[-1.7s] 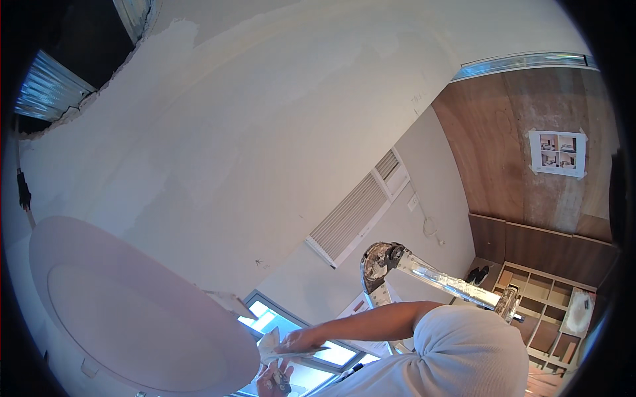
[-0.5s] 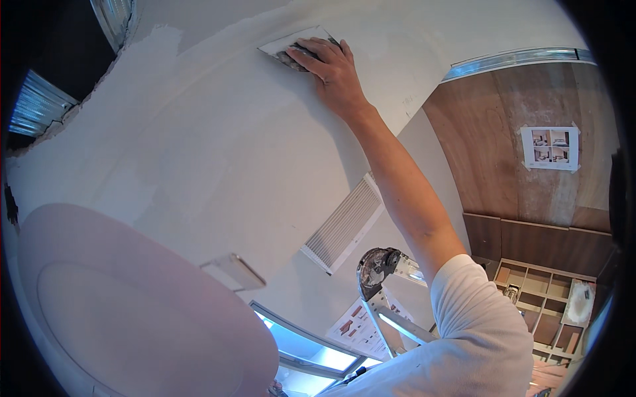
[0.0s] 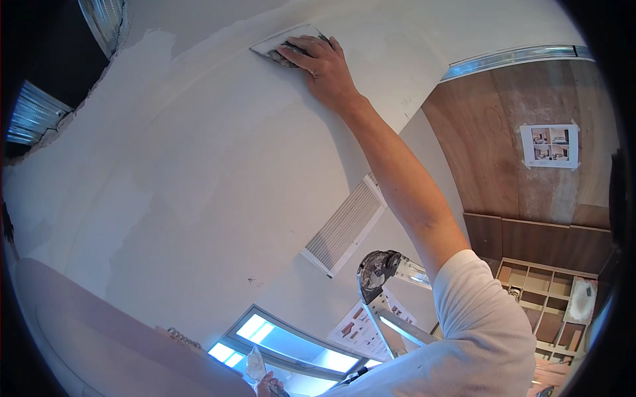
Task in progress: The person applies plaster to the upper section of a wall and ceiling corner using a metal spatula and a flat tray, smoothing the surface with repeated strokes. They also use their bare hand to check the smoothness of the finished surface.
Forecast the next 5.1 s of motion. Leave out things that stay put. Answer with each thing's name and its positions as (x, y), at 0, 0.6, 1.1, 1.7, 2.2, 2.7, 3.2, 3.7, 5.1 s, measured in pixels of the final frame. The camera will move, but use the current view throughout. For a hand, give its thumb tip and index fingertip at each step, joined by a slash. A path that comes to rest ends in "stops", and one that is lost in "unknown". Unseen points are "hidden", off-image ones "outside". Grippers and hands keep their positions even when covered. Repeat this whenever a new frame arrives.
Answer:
flat rectangular metal scraper: (286, 46) (288, 45) (295, 65) (248, 70) (256, 85) (212, 99) (208, 99) hidden (275, 369)
putty knife loaded with plaster: (255, 365) (259, 359) (262, 351) (262, 356) (260, 359) (260, 362) (263, 363) (268, 366) (283, 377)
left hand: (275, 374)/(280, 373) (274, 368)/(279, 367) (275, 367)/(280, 366) (275, 368)/(279, 367) (274, 368)/(278, 367) (273, 373)/(277, 372) (275, 373)/(277, 373) (284, 372)/(279, 371) (289, 391)/(278, 391)
right hand: (303, 60)/(279, 52) (303, 58)/(278, 51) (315, 75)/(290, 68) (268, 85)/(235, 81) (278, 97)/(250, 94) (234, 117)/(198, 120) (230, 116)/(196, 120) (244, 225)/(215, 220) (292, 365)/(279, 369)

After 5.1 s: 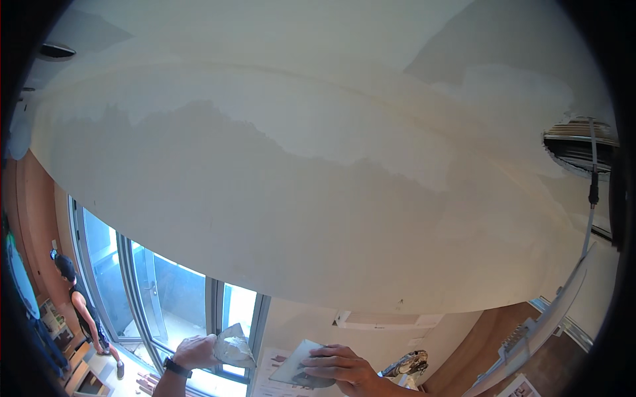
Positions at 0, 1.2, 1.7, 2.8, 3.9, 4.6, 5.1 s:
flat rectangular metal scraper: (304, 365) (288, 344) (279, 339) (286, 349) (277, 356) (271, 355) (294, 351)
putty knife loaded with plaster: (233, 347) (246, 341) (247, 342) (240, 350) (243, 355) (244, 356) (238, 348)
left hand: (224, 362)/(212, 348) (226, 349)/(227, 327) (222, 346)/(223, 328) (237, 365)/(222, 356) (230, 363)/(221, 353) (244, 372)/(230, 365) (227, 359)/(218, 352)
right hand: (324, 376)/(310, 369) (299, 352)/(285, 355) (289, 350)/(276, 351) (299, 354)/(282, 348) (287, 367)/(277, 367) (288, 364)/(270, 354) (301, 347)/(294, 333)

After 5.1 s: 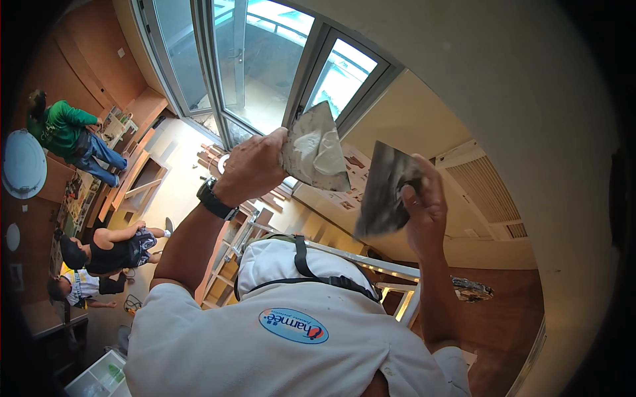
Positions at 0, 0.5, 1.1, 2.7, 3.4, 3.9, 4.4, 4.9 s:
flat rectangular metal scraper: (388, 191) (385, 164) (374, 188) hidden hidden hidden hidden hidden
putty knife loaded with plaster: (314, 150) (338, 187) (320, 171) (356, 164) (358, 170) (371, 173) (365, 170) (371, 167)
left hand: (292, 163)/(283, 149) (303, 189)/(303, 174) (287, 167)/(291, 148) (339, 178)/(332, 158) (342, 188)/(339, 165) (353, 188)/(350, 167) (346, 187)/(345, 166) (352, 186)/(350, 162)
right hand: (400, 191)/(401, 164) (390, 163)/(395, 156) (379, 213)/(363, 213) unknown

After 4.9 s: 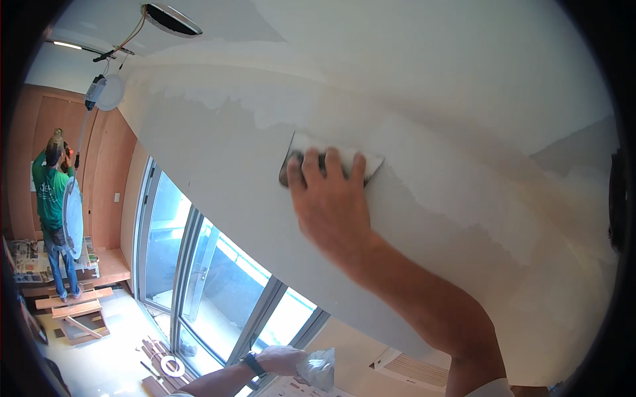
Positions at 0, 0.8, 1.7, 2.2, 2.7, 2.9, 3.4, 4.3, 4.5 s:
flat rectangular metal scraper: (329, 164) (360, 120) (384, 134) (397, 143) (403, 138) (394, 146) hidden hidden hidden
putty knife loaded with plaster: (317, 369) (305, 372) (309, 369) (303, 371) (301, 372) (306, 371) (301, 371) stops
left hand: (304, 381)/(301, 368) (292, 385)/(290, 370) (295, 380)/(293, 368) (290, 384)/(287, 370) (288, 384)/(286, 369) (294, 384)/(291, 369) (287, 383)/(286, 369) stops
right hand: (312, 185)/(303, 157) (338, 148)/(327, 121) unknown

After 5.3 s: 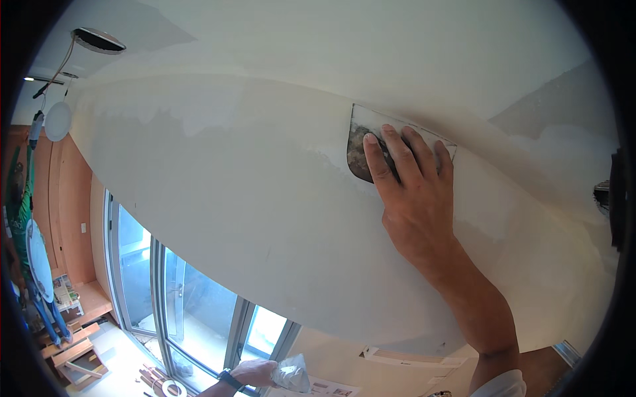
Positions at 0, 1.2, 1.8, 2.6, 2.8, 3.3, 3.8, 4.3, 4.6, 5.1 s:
flat rectangular metal scraper: hidden hidden hidden hidden hidden (334, 378) (349, 390) (430, 248) (408, 176) (408, 170)
putty knife loaded with plaster: (290, 374) (292, 375) (284, 367) (296, 356) (295, 363) (306, 360) (284, 365) (316, 361) stops
left hand: (282, 389)/(276, 375) (284, 389)/(279, 375) (275, 374)/(274, 364) (273, 361)/(271, 349) (273, 372)/(273, 355) (288, 368)/(282, 356) (273, 374)/(265, 363) (307, 375)/(296, 361) stops

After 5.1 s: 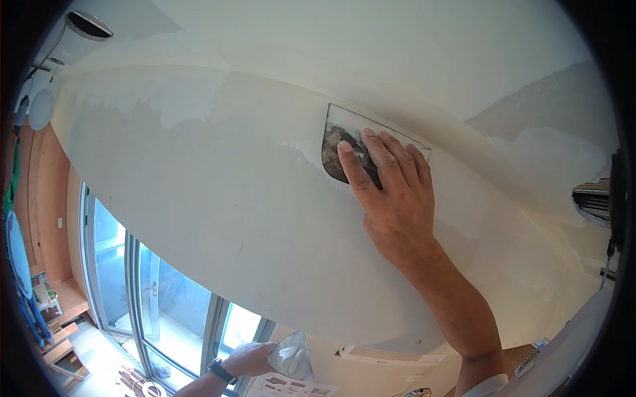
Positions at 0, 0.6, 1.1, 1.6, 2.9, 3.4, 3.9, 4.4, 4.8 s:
flat rectangular metal scraper: (371, 148) (372, 140) (327, 223) (420, 171) (418, 163) (382, 205) (369, 140) (375, 196) (347, 135)
putty knife loaded with plaster: (289, 356) (290, 357) (286, 357) (273, 357) (274, 359) (279, 358) (280, 357) (275, 359) (284, 358)
left hand: (283, 372)/(272, 357) (283, 371)/(273, 357) (279, 372)/(268, 357) (267, 372)/(254, 357) (269, 374)/(254, 360) (272, 373)/(259, 359) (275, 374)/(264, 359) (270, 375)/(259, 360) (279, 374)/(268, 359)
right hand: (363, 180)/(345, 144) (363, 170)/(344, 135) (342, 234)/(324, 201) (412, 199)/(409, 165) (410, 194)/(410, 162) (387, 230)/(390, 197) (351, 175)/(350, 142) (373, 222)/(375, 187) (334, 165)/(334, 133)

